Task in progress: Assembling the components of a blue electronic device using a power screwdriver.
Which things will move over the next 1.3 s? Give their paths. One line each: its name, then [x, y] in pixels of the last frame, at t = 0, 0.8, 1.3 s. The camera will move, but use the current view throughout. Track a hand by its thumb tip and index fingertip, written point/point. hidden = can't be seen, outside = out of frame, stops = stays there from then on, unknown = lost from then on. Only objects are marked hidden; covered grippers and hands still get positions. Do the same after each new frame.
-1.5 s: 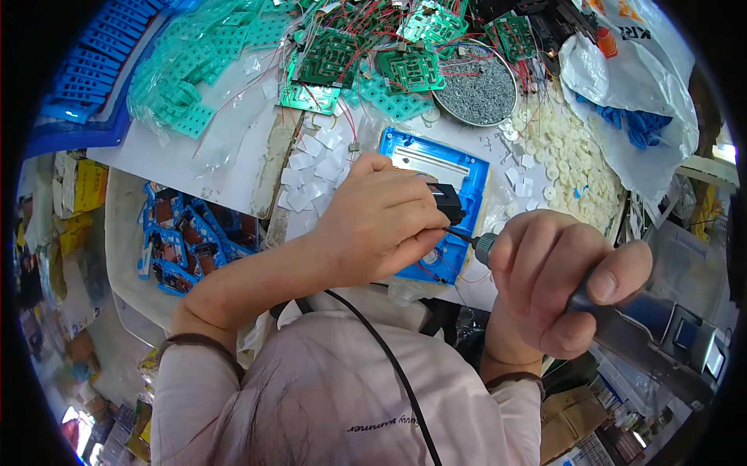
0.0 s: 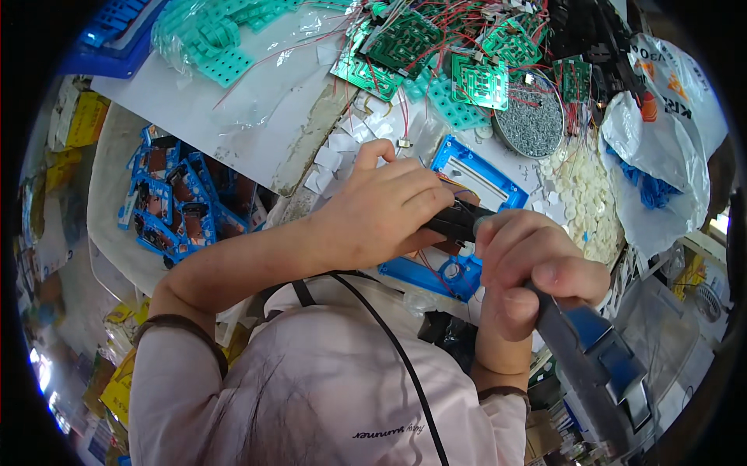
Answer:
gray power screwdriver: [558, 320] [676, 299] hidden
black plastic component: [453, 220] [464, 224] [483, 190]
left hand: [430, 239]/[448, 204] [432, 238]/[451, 204] [438, 212]/[446, 151]
right hand: [487, 301]/[542, 272] [632, 374]/[700, 348] [501, 200]/[507, 182]

